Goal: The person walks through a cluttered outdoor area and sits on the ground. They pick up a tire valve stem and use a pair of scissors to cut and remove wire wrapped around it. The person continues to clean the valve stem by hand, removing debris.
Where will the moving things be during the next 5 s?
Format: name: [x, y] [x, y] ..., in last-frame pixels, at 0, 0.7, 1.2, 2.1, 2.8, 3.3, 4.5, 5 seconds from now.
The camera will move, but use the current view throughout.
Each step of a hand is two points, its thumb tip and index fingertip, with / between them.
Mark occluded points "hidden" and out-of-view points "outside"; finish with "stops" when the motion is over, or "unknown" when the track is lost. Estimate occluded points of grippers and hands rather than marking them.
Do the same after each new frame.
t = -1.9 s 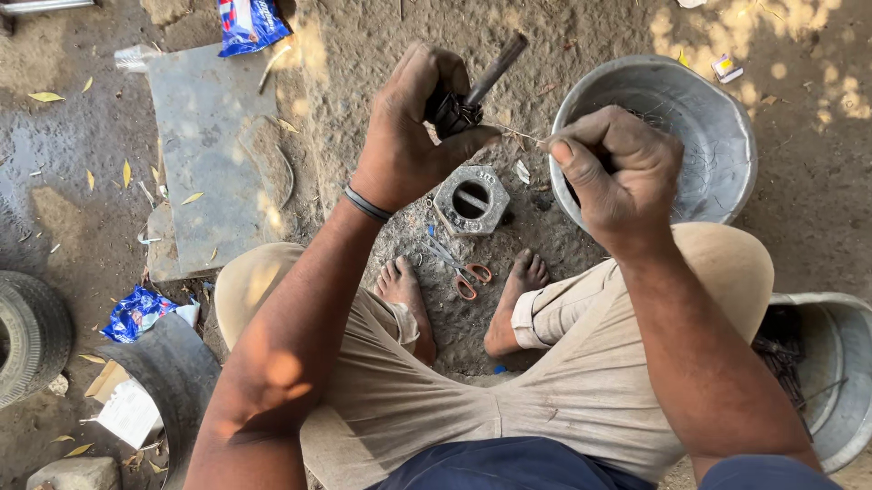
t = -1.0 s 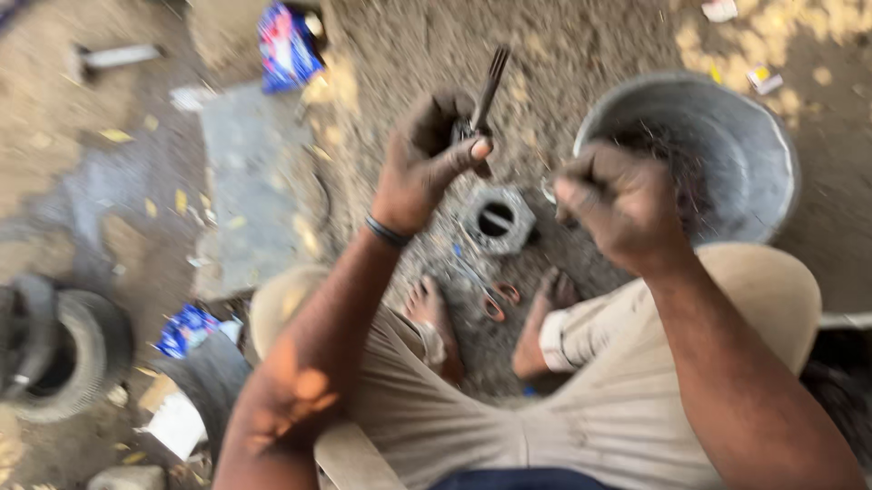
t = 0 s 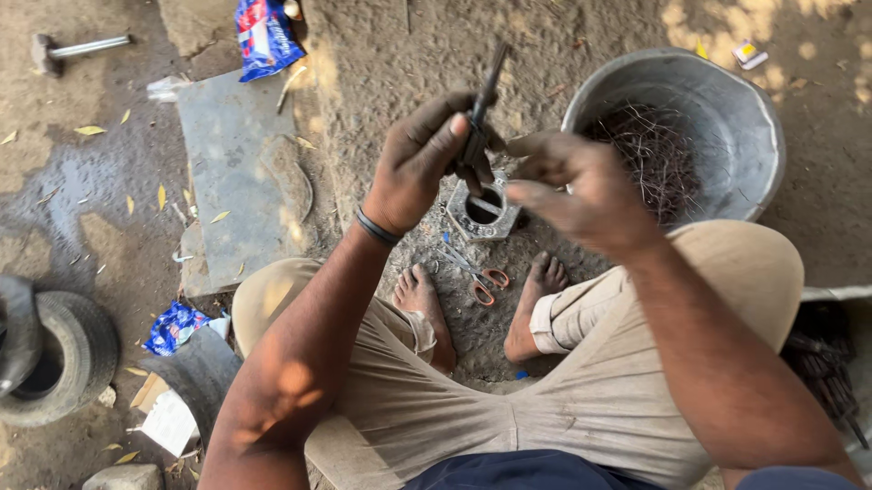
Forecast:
small metal rotor with splined shaft: [474, 136] [464, 119] [483, 133] [440, 129] [460, 167] [485, 162] [413, 146] [455, 133]
thin copper wire strand: hidden [520, 138] [504, 148] [518, 155] hidden hidden hidden hidden
left hand: [457, 118]/[482, 92] [501, 130]/[464, 103] [496, 150]/[479, 119] [447, 103]/[460, 102] [495, 196]/[500, 176] [503, 142]/[490, 180] [439, 137]/[442, 143] unknown
right hand: [513, 184]/[509, 165] [537, 155]/[538, 155] [513, 178]/[502, 171] [522, 166]/[550, 189] [548, 169]/[586, 197] [587, 140]/[588, 114] [601, 169]/[654, 120] [605, 216]/[614, 181]

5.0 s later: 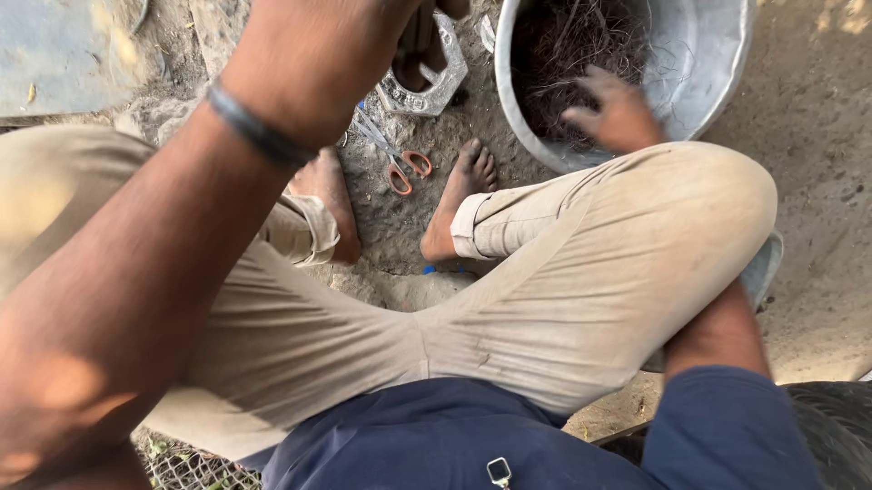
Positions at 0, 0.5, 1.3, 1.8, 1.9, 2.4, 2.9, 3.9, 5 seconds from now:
right hand: [556, 111]/[577, 67] outside outside outside outside outside [564, 6]/[575, 9] outside outside

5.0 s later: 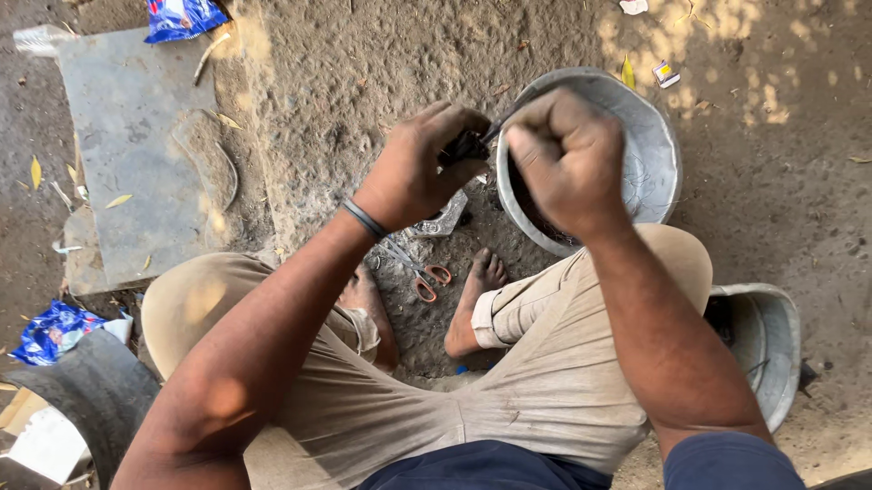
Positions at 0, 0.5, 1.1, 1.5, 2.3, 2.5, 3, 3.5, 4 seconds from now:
small metal rotor with splined shaft: [471, 142] [382, 72] [457, 129] [379, 65] [448, 102] [474, 133] [381, 62] [461, 136] [394, 85]
thin copper wire strand: [501, 129] [470, 130] [493, 133] [446, 129] [480, 127] [508, 114] [497, 124] [486, 134] [497, 109]
left hand: [481, 164]/[479, 122] [399, 76]/[382, 58] [484, 155]/[457, 118] [394, 71]/[372, 40] [448, 112]/[453, 67] [480, 159]/[476, 116] [406, 76]/[385, 37] [473, 169]/[470, 102] [436, 110]/[402, 73]
right hand: [518, 132]/[519, 139] [496, 141]/[498, 138] [517, 126]/[516, 141] [474, 164]/[475, 158] [507, 127]/[497, 129] [528, 111]/[518, 112] [509, 137]/[498, 128] [514, 132]/[503, 135] [525, 113]/[516, 119]

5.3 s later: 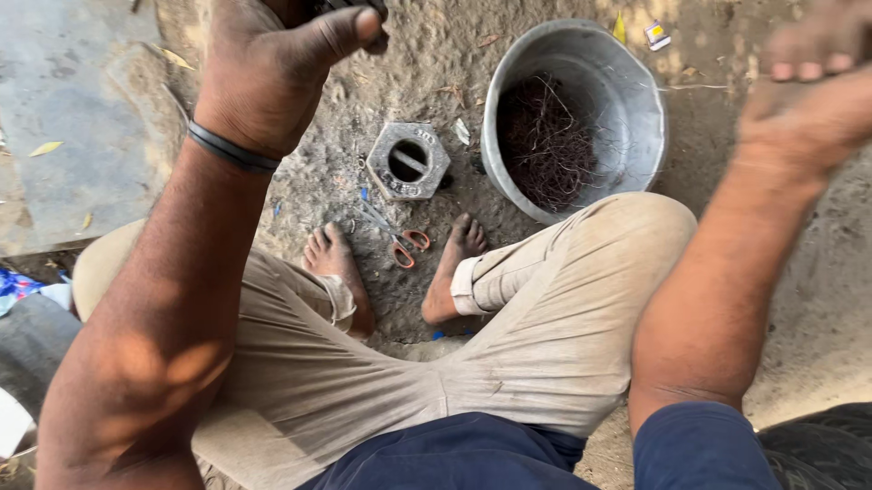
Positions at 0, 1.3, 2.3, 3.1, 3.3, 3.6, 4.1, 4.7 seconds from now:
small metal rotor with splined shaft: [347, 11] [456, 77] [448, 101] [449, 86] [450, 90] [431, 74] [433, 70] [441, 82]
thin copper wire strand: [698, 87] [495, 85] [481, 91] [478, 93] [477, 93] [476, 94] [501, 72] [466, 101]
left hand: [368, 17]/outside [465, 120]/[476, 3] [479, 136]/[458, 70] [454, 110]/[471, 37] [456, 117]/[470, 44] [463, 108]/[431, 52] [436, 85]/[446, 28] [453, 116]/[458, 50]
right hand: outside/[842, 60] [525, 89]/[522, 63] [548, 46]/[556, 45] [562, 45]/outside [482, 120]/[482, 55] [503, 94]/[501, 97] [551, 62]/[554, 80] [473, 118]/[477, 96]

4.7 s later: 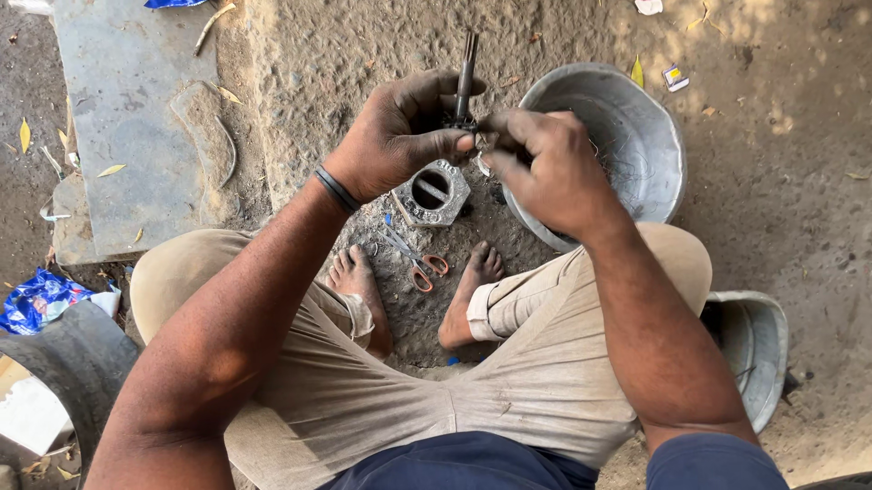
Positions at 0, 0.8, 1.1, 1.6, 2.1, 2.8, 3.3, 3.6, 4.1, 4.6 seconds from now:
small metal rotor with splined shaft: [462, 120] [433, 90] [423, 87] [407, 67] [453, 116] [400, 57] [422, 93] [437, 104] [425, 95] [367, 56]
thin copper wire strand: [484, 136] [471, 125] [497, 121] [458, 120] [498, 111] [477, 117] [463, 122] [490, 115] [495, 119] [619, 109]
left hand: [472, 149]/[478, 92] [454, 125]/[446, 52] [471, 133]/[428, 82] [414, 58]/[416, 24] [477, 141]/[450, 99] [418, 45]/[417, 45] [438, 79]/[445, 60] [477, 134]/[431, 91] [454, 98]/[426, 80] [353, 17]/[378, 18]
right hand: [490, 151]/[495, 132] [494, 131]/[486, 123] [520, 124]/[511, 128] [481, 171]/[481, 138] [530, 95]/[514, 109] [451, 151]/[440, 148] [477, 114]/[469, 123] [514, 117]/[501, 117] [525, 110]/[517, 121] [483, 126]/[480, 126]

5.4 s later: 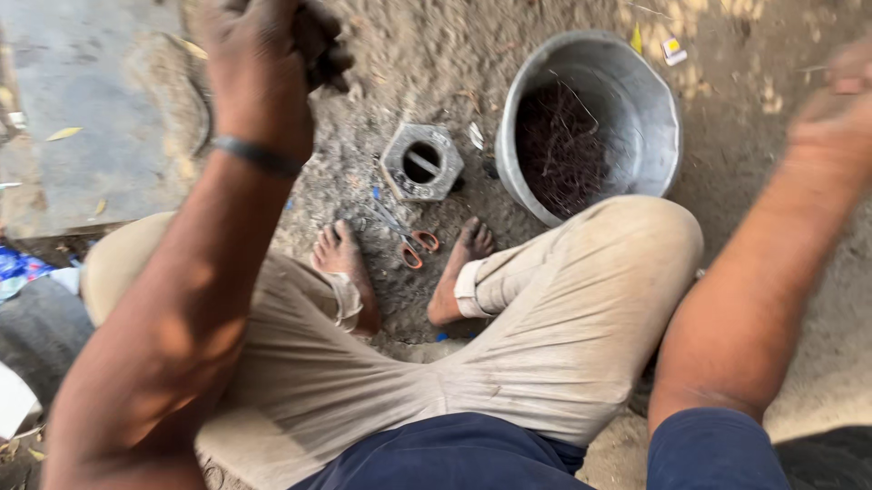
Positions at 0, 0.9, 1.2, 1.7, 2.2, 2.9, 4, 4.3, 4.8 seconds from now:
small metal rotor with splined shaft: [313, 48] [452, 36] [503, 56] [479, 83] [476, 21] [482, 77] [482, 59] [493, 55] [457, 22]
thin copper wire strand: hidden hidden hidden [495, 99] [507, 86] [527, 79] [554, 65] [558, 57] [565, 46]
left hand: outside/[312, 9] [463, 84]/outside [504, 101]/outside [482, 125]/[489, 38] [454, 36]/outside [495, 91]/[510, 44] [506, 101]/[482, 42] [508, 96]/[491, 42] [444, 19]/outside
right hand: [798, 34]/[799, 39] [665, 123]/[693, 133] [658, 81]/[667, 53] [493, 114]/[502, 84] [517, 102]/[537, 101] [577, 66]/[597, 82] [552, 65]/[553, 62] [563, 51]/[564, 42] [552, 50]/[554, 45]

